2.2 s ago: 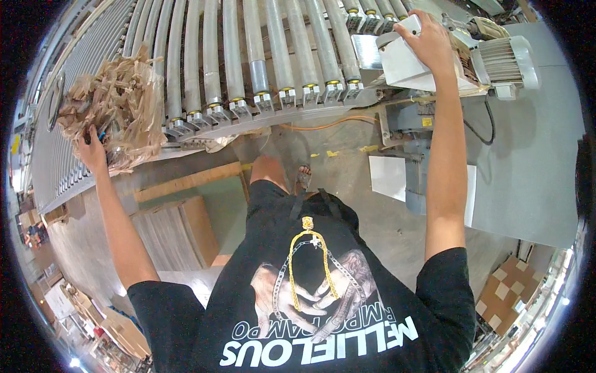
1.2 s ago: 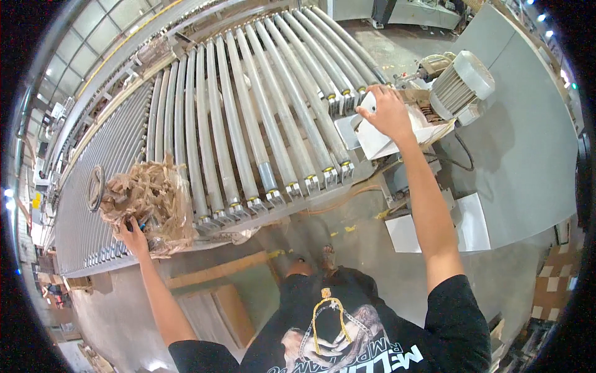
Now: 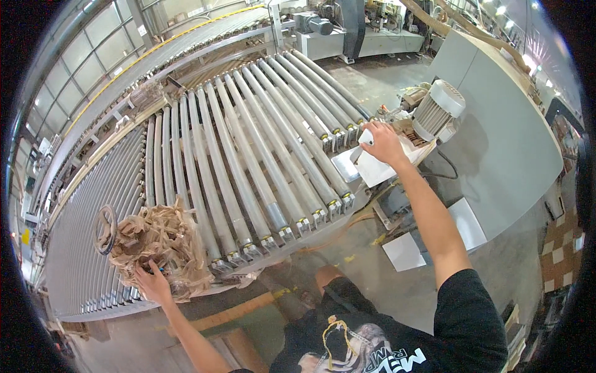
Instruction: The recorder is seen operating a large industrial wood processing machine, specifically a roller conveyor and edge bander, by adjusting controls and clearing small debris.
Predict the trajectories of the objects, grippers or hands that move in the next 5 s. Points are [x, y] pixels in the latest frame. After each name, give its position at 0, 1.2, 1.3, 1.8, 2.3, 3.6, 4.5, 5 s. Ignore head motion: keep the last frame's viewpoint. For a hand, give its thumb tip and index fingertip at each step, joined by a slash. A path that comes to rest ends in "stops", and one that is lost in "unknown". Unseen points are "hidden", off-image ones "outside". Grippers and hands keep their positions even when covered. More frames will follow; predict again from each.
blue utility knife: [156, 269] [158, 270] [158, 271] [159, 274] hidden hidden [166, 262] [167, 264]
right hand: [363, 144]/[366, 129] [369, 145]/[371, 130] [369, 145]/[371, 129] [372, 146]/[374, 132] [369, 146]/[370, 128] [364, 147]/[367, 129] [365, 136]/[372, 120] [370, 130]/[375, 117]

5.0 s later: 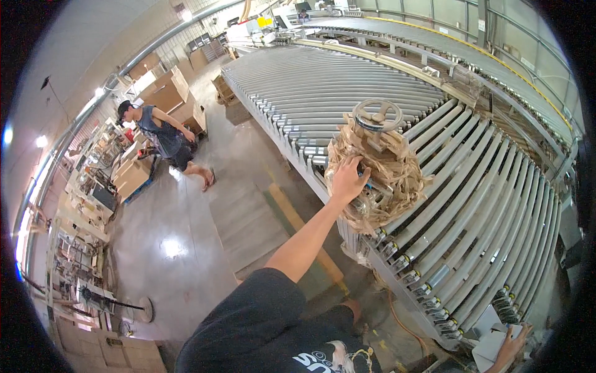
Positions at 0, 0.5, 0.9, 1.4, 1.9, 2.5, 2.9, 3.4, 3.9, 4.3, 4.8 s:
blue utility knife: [367, 185] [369, 187] [370, 181] [369, 180] [370, 179] [369, 180] [370, 180] [369, 178] [379, 180] [378, 179] hidden
left hand: [369, 170]/[359, 157] [370, 172]/[360, 158] [373, 173]/[362, 158] [373, 173]/[362, 158] [374, 174]/[361, 158] [374, 173]/[362, 158] [376, 173]/[363, 158] [375, 174]/[362, 157] [386, 173]/[373, 158] [383, 172]/[371, 158] [374, 172]/[361, 158]

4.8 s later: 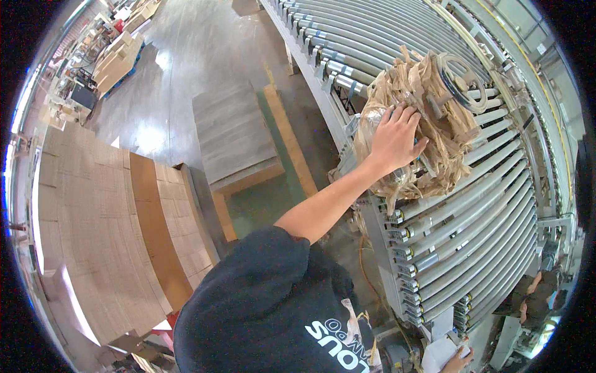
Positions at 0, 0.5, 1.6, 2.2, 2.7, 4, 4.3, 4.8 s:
left hand: [425, 139]/[416, 114] [434, 144]/[425, 118] [402, 122]/[397, 99] [400, 120]/[396, 98] [408, 125]/[397, 97] [419, 131]/[406, 103] [410, 129]/[400, 98] [421, 130]/[414, 101]
right hand: [463, 346]/[471, 354] [461, 355]/[469, 357] [457, 345]/[465, 347] [457, 344]/[465, 347] [456, 342]/[464, 345] [455, 341]/[463, 345] [452, 341]/[462, 344] [450, 343]/[457, 338]

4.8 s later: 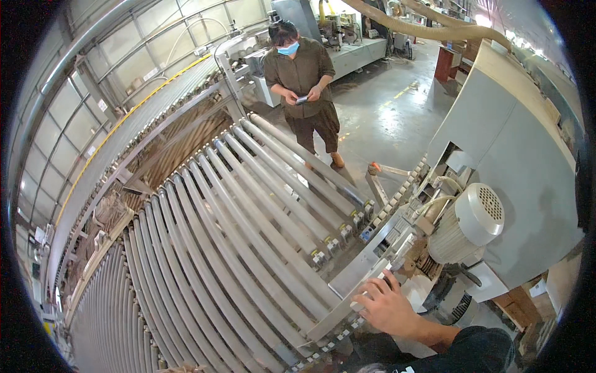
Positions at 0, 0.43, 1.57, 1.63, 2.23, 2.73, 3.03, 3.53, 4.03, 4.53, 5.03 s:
left hand: outside outside outside outside outside/[206, 369] outside/[209, 366] outside/[209, 366] outside/[209, 365] outside/[206, 365] outside/[204, 366] outside/[200, 368]
right hand: [364, 309]/[356, 298] [361, 314]/[357, 300] [336, 295]/[345, 275] [341, 297]/[346, 273] stops

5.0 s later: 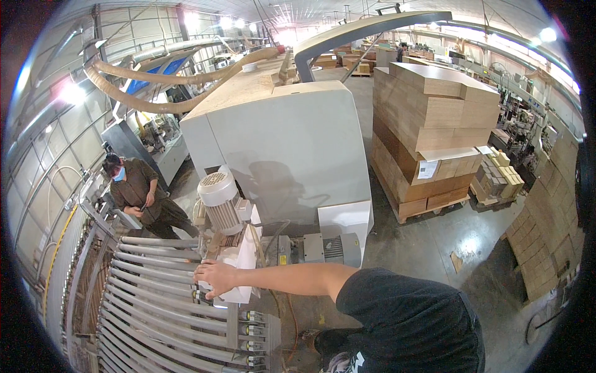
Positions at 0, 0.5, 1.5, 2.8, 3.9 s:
narrow gray wooden strip: [233, 325] [233, 325] [233, 325] [233, 325] outside
right hand: [209, 298]/[196, 280] [209, 301]/[196, 284] [214, 290]/[201, 274] [219, 285]/[203, 273] outside

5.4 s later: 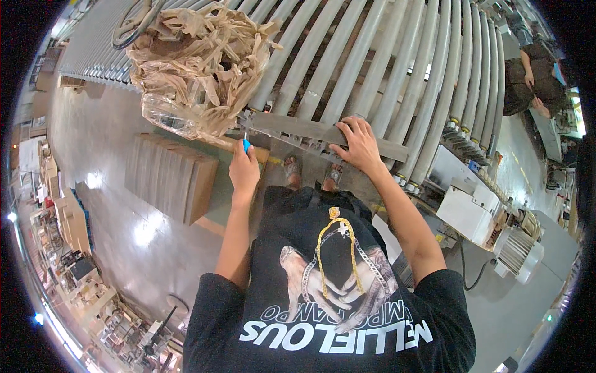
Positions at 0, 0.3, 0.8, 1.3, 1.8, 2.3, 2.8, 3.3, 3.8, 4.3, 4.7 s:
blue utility knife: [246, 145] [248, 143] [251, 143] [255, 160] [262, 141] [260, 140] [260, 139] [242, 138] [240, 133] [236, 138] [240, 123]
left hand: [250, 146]/[245, 143] [253, 146]/[245, 141] [256, 147]/[249, 143] [261, 159]/[255, 161] [267, 146]/[256, 133] [264, 147]/[255, 129] [261, 146]/[254, 129] [246, 146]/[239, 140] [247, 141]/[243, 137] [239, 142]/[234, 139] [238, 137]/[239, 122]

